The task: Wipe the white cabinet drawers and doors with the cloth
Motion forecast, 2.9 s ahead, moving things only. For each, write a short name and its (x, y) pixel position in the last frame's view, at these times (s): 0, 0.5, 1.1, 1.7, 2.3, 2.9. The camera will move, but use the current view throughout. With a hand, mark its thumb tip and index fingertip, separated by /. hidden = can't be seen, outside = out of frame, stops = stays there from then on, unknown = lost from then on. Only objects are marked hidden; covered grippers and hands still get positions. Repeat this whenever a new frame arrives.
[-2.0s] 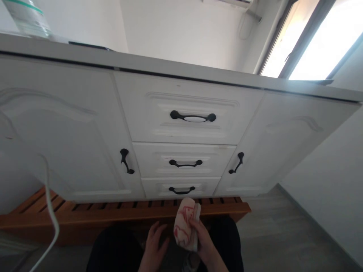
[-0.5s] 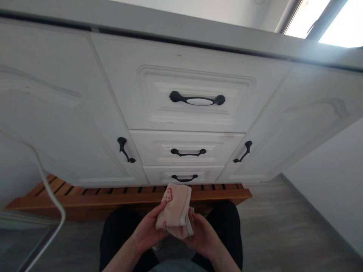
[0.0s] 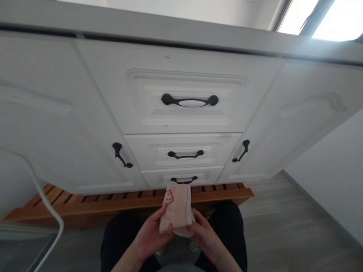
pink cloth with red pattern: (177, 210) (180, 216) (183, 215) (182, 219) (186, 216) (183, 212)
left hand: (169, 203)/(181, 204) (172, 210)/(179, 208) (172, 208)/(172, 202) (172, 209)/(173, 201) (181, 210)/(183, 200) (183, 212)/(183, 203)
right hand: (190, 221)/(188, 217) (201, 212)/(190, 213) (196, 215)/(203, 206) (191, 217)/(188, 215) (196, 209)/(189, 206) (182, 217)/(185, 200)

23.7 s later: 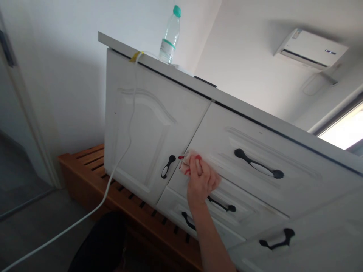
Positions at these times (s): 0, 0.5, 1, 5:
pink cloth with red pattern: (200, 169) (175, 189) (225, 224) (217, 230)
white drawer with black handle: (190, 222) (190, 222) (190, 222) outside
right hand: (194, 166)/(192, 156) (170, 193)/(167, 183) (231, 228)/(225, 215) (217, 233)/(215, 237)

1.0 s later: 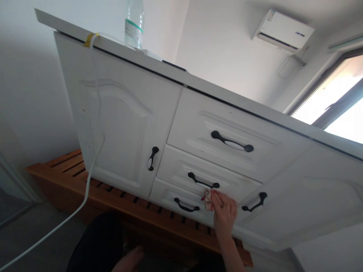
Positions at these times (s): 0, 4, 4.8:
pink cloth with red pattern: (213, 200) (208, 208) (174, 187)
white drawer with black handle: (187, 204) (179, 254) hidden
left hand: (133, 269)/(147, 257) outside unknown
right hand: (218, 203)/(212, 193) (209, 210)/(207, 214) (176, 185)/(173, 185)

